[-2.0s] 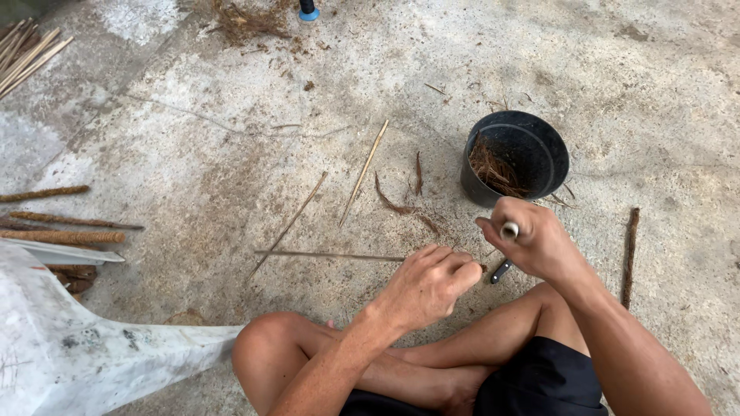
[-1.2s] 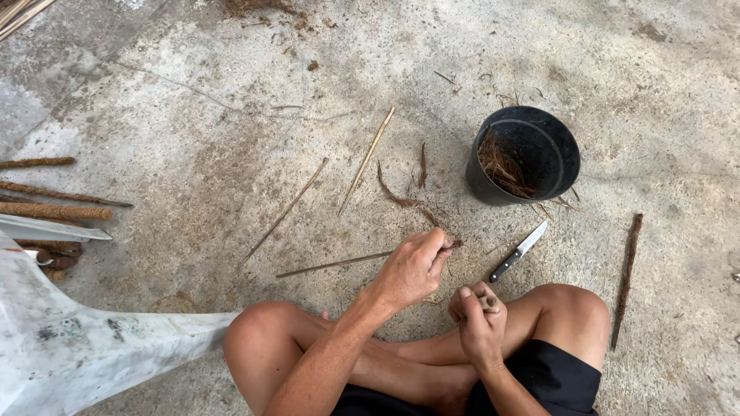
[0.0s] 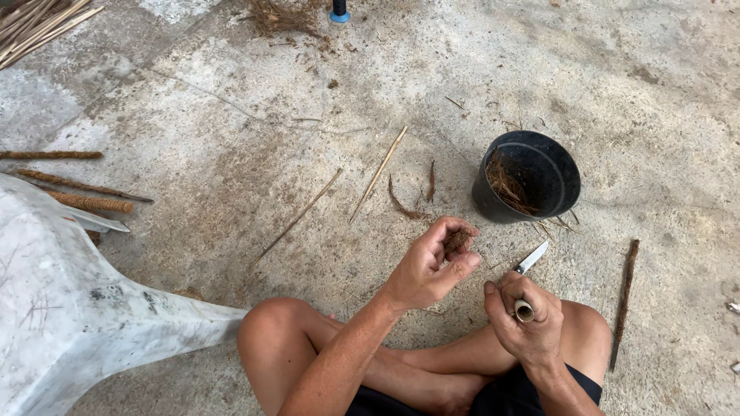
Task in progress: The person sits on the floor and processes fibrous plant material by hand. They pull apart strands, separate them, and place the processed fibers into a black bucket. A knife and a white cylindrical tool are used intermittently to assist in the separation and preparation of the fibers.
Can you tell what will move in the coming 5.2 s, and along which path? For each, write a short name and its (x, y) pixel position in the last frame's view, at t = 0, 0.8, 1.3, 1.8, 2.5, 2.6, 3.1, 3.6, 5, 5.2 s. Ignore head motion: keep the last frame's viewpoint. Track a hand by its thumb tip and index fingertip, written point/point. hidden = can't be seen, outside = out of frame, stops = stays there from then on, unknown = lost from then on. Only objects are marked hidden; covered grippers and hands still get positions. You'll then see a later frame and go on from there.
thin wooden stick with brown fiber-wrapped end: (456, 242) (406, 270) (398, 256) (395, 255) (387, 254) (392, 253) (399, 264) (428, 262) (469, 243) (469, 240)
white cylindrical thread spool: (524, 311) (503, 328) (513, 283) (518, 261) (504, 280) (515, 255) (506, 255) (519, 261) (518, 248) (518, 248)
left hand: (474, 259)/(474, 238) (472, 250)/(464, 241) (472, 273)/(481, 273) (463, 247)/(459, 246) (451, 266)/(463, 274) (453, 270)/(462, 281) (465, 253)/(459, 253) (472, 261)/(465, 242) (467, 255)/(476, 248) (466, 253)/(475, 244)
right hand: (487, 286)/(510, 307) (489, 303)/(501, 314) (498, 265)/(509, 264) (487, 258)/(498, 276) (487, 275)/(497, 275) (487, 266)/(508, 267) (491, 249)/(487, 245) (483, 254)/(476, 243) (489, 243)/(487, 234) (493, 251)/(503, 254)

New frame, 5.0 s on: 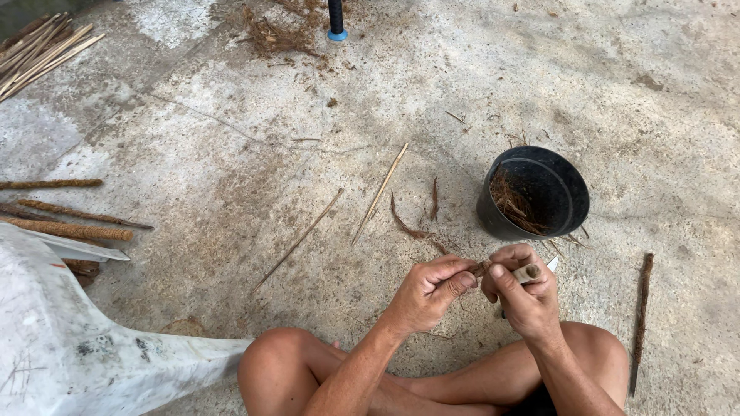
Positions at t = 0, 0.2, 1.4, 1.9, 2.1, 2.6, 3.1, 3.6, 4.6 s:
thin wooden stick with brown fiber-wrapped end: (474, 269) (474, 266) (485, 279) (481, 282) (479, 279) (466, 268) (398, 289) (388, 286) (392, 284)
white cylindrical thread spool: (526, 274) (525, 274) (538, 285) (531, 286) (528, 285) (527, 289) (510, 318) (490, 346) (527, 284)
left hand: (472, 282)/(481, 274) (472, 280)/(480, 270) (474, 281)/(487, 283) (476, 291)/(487, 294) (477, 290)/(487, 292) (464, 279)/(474, 270) (462, 278)/(465, 266) (466, 288)/(468, 272) (473, 313)/(480, 301)
right hand: (495, 268)/(492, 259) (500, 277)/(511, 280) (503, 282)/(493, 272) (491, 284)/(486, 275) (489, 282)/(482, 271) (494, 280)/(510, 301) (478, 308)/(502, 325) (473, 329)/(488, 338) (494, 294)/(519, 303)

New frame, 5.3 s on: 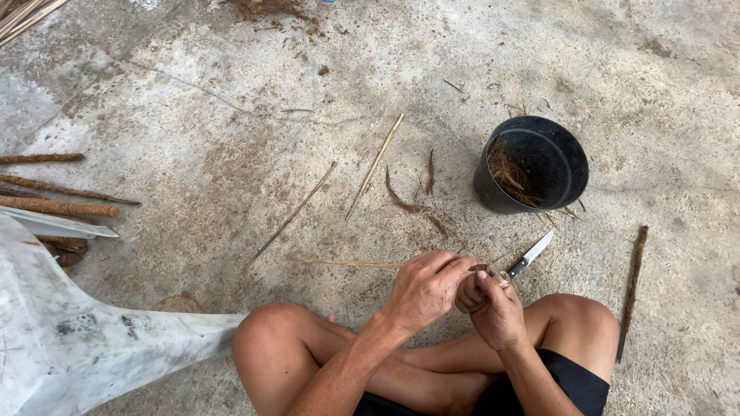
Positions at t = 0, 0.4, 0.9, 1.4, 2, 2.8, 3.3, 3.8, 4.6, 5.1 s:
thin wooden stick with brown fiber-wrapped end: (388, 265) (377, 269) (373, 264) (382, 266) (377, 268) (373, 268) (377, 261) (379, 263) (368, 269) (377, 270)
white cylindrical thread spool: (497, 278) (486, 307) (492, 312) (513, 247) (490, 297) (479, 319) (508, 274) (505, 249) (460, 332) (501, 250)
left hand: (458, 275)/(472, 261) (458, 265)/(462, 254) (458, 265)/(464, 261) (464, 276)/(471, 269) (457, 266)/(460, 251) (451, 269)/(463, 256) (457, 276)/(469, 270) (455, 279)/(467, 268) (445, 265)/(449, 255) (457, 284)/(462, 280)
right hand: (484, 272)/(484, 292) (461, 294)/(477, 307) (503, 292)/(495, 294) (480, 255)/(503, 263) (466, 285)/(471, 302) (460, 303)/(477, 314) (485, 272)/(500, 273) (480, 264)/(500, 263) (450, 321)/(458, 321) (473, 258)/(495, 263)

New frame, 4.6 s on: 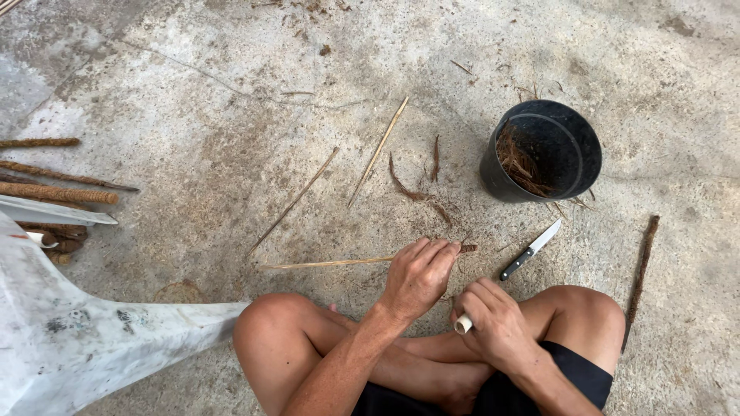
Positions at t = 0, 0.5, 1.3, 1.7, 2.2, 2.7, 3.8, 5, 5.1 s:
thin wooden stick with brown fiber-wrapped end: (370, 260) (379, 260) (365, 258) (383, 256) (412, 257) (449, 215) (428, 225) (414, 206) (413, 205)
white cylindrical thread spool: (465, 324) (507, 239) (464, 302) (508, 237) (501, 247) (498, 227) (484, 233) (473, 273) (473, 276)
left hand: (449, 255)/(454, 245) (462, 275)/(466, 270) (446, 252)/(449, 245) (463, 271)/(464, 266) (456, 238)/(455, 225) (444, 228)/(457, 205) (435, 227)/(448, 214) (421, 208)/(432, 196) (421, 206)/(432, 196)
right hand: (454, 312)/(463, 312) (478, 247)/(501, 253) (450, 292)/(460, 298) (479, 252)/(502, 254) (463, 238)/(461, 223) (457, 224)/(456, 214) (455, 225)/(466, 239) (439, 260)/(466, 275) (439, 262)/(466, 280)

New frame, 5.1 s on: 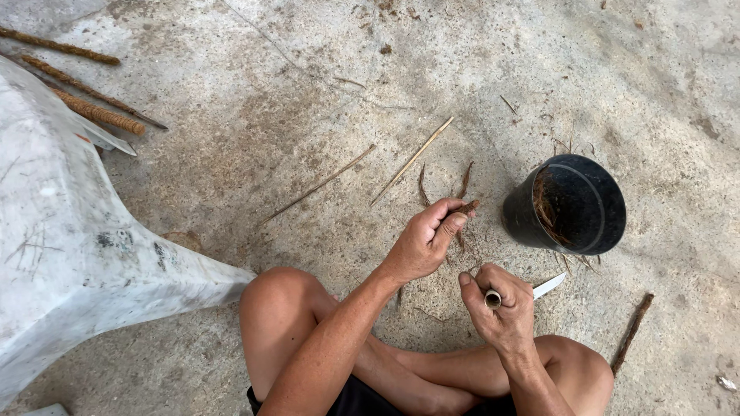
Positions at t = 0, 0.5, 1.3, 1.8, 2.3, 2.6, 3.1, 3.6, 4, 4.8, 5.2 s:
thin wooden stick with brown fiber-wrapped end: (453, 216) (451, 217) (409, 243) (414, 249) (424, 263) (413, 265) (389, 255) (386, 254) (402, 254) (396, 251) (386, 245)
white cylindrical thread spool: (493, 299) (490, 317) (489, 350) (530, 346) (551, 266) (514, 285) (486, 329) (474, 336) (495, 314) (502, 299) (469, 322)
left hand: (464, 219)/(472, 214) (466, 218)/(469, 214) (493, 255)/(492, 238) (495, 284)/(501, 276) (499, 313)/(503, 297) (476, 283)/(483, 270) (463, 259)/(462, 245) (462, 259)/(459, 258) (465, 270)/(470, 276) (468, 257)/(462, 252) (456, 251)/(465, 251)
right hand: (462, 278)/(485, 301) (461, 294)/(483, 319) (473, 319)/(490, 340) (511, 316)/(528, 329) (515, 267)/(535, 279) (492, 280)/(500, 296) (459, 305)/(473, 329) (456, 313)/(473, 335) (488, 289)/(497, 298) (473, 286)/(482, 308) (455, 304)/(470, 320)

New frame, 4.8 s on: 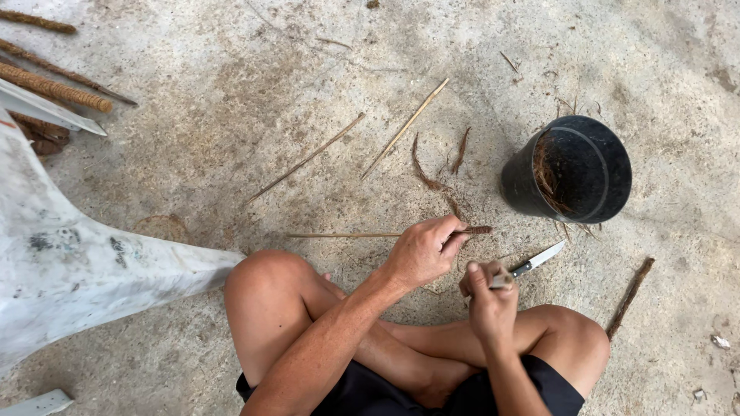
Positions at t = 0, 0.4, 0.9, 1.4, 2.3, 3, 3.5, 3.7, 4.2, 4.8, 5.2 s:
thin wooden stick with brown fiber-wrapped end: (388, 235) (378, 228) (399, 224) (399, 237) (397, 226) (408, 237) (380, 236) (375, 230) (375, 227) (400, 221) (424, 211)
white cylindrical thread spool: (501, 281) (465, 307) (519, 273) (515, 258) (502, 271) (499, 254) (483, 283) (472, 308) (487, 325) (514, 323) (529, 314)
left hand: (465, 239)/(459, 234) (453, 231)/(462, 232) (464, 253)/(466, 268) (466, 257)/(468, 255) (460, 259)/(464, 269) (463, 239)/(464, 230) (446, 213)/(447, 210) (431, 198)/(430, 194) (434, 207)/(433, 184) (437, 206)/(447, 196) (442, 212)/(450, 199)
right hand: (470, 268)/(480, 289) (452, 288)/(467, 306) (494, 253)/(514, 268) (486, 249)/(494, 266) (481, 264)/(492, 270) (479, 243)/(482, 259) (459, 269)/(469, 290) (445, 292)/(467, 312) (457, 303)/(478, 322) (483, 299)/(498, 324) (502, 287)/(502, 275)

